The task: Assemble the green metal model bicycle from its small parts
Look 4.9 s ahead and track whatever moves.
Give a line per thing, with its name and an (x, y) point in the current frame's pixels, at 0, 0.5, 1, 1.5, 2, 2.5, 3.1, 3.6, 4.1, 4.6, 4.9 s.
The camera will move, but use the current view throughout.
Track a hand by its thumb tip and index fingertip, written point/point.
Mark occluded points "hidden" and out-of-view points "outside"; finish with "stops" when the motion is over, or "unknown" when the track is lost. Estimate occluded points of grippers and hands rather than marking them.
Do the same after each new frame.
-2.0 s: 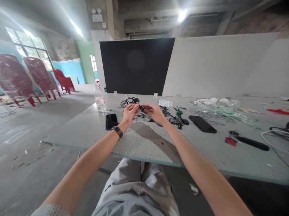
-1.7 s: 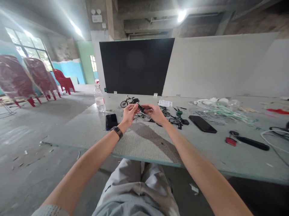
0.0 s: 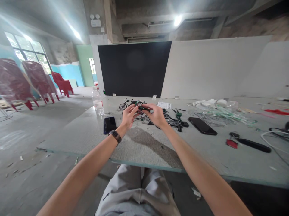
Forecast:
left hand: (138, 107)/(138, 105) (139, 107)/(139, 107) (141, 109)/(140, 108) (143, 112)/(141, 109) (142, 110)/(141, 109) (141, 110)/(140, 109) (141, 109)/(140, 110) (141, 110)/(140, 110) (140, 110)/(139, 110) (141, 110)/(139, 110) (135, 106)/(134, 108)
right hand: (142, 109)/(141, 105) (142, 109)/(142, 105) (143, 107)/(143, 107) (144, 107)/(145, 107) (143, 108)/(142, 109) (143, 109)/(142, 110) (143, 109)/(143, 110) (143, 110)/(143, 110) (142, 110)/(142, 111) (142, 110)/(141, 111) (144, 109)/(143, 107)

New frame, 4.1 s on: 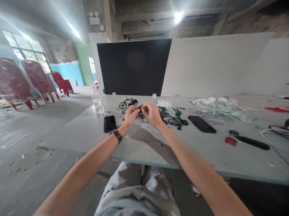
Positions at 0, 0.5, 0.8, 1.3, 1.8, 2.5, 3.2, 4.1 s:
left hand: (140, 109)/(139, 109) (141, 108)/(139, 109) (135, 105)/(133, 107) (136, 106)/(134, 108) stops

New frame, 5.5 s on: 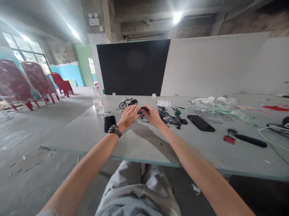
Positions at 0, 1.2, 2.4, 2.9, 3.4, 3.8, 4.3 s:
left hand: (141, 114)/(141, 109) (137, 114)/(140, 110) (137, 114)/(141, 105) (140, 112)/(140, 106) (142, 113)/(140, 112) (145, 115)/(143, 115) (145, 118)/(144, 120)
right hand: (141, 109)/(141, 109) (140, 113)/(141, 112) (141, 110)/(141, 112) (141, 108)/(141, 108) (142, 108)/(140, 107) (147, 109)/(144, 110) (147, 112)/(146, 112)

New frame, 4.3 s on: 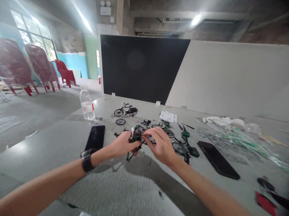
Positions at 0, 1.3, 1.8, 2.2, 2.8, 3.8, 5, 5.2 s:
partly assembled green model bicycle: (137, 138) (132, 138) (140, 139) (138, 146) (134, 145) (136, 150) (133, 141) (133, 140)
left hand: (141, 142)/(139, 145) (135, 145)/(134, 144) (138, 146)/(140, 139) (127, 143)/(138, 141) (123, 143)/(136, 138) (126, 145)/(136, 146) (131, 145)/(137, 133) (132, 145)/(137, 136)
right hand: (145, 136)/(144, 135) (139, 135)/(136, 134) (142, 144)/(147, 130) (141, 149)/(136, 140) (138, 157)/(134, 143) (141, 148)/(137, 148) (140, 146)/(141, 145) (138, 146)/(138, 144)

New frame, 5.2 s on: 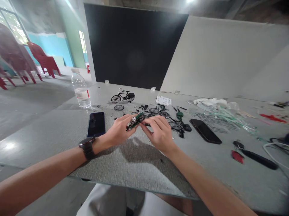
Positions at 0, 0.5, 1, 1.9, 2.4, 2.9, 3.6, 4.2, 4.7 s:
partly assembled green model bicycle: (136, 121) (137, 123) (136, 120) (139, 124) (141, 125) (138, 124) (138, 128) stops
left hand: (136, 125)/(140, 117) (139, 126)/(138, 124) (139, 126)/(140, 122) (134, 127)/(142, 116) (133, 129)/(140, 122) (130, 127)/(139, 124) (133, 135)/(135, 135) (134, 138)/(135, 138) (134, 138)/(137, 141)
right hand: (142, 125)/(142, 123) (143, 124)/(142, 122) (143, 124)/(143, 121) (145, 126)/(146, 127) (146, 129)/(148, 130) (148, 132)/(151, 127) (139, 135)/(142, 131) (139, 132)/(142, 132) (139, 133)/(142, 129)

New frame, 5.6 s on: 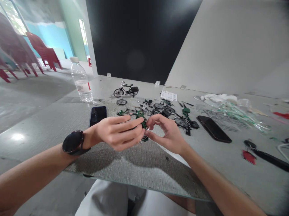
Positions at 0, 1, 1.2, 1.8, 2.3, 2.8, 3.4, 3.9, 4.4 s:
left hand: (139, 136)/(140, 138) (140, 134)/(141, 132) (139, 135)/(141, 132) (140, 135)/(141, 131) (139, 135)/(141, 132) (139, 133)/(141, 131) (137, 132)/(139, 134) (139, 132)/(140, 130) (138, 131)/(140, 130)

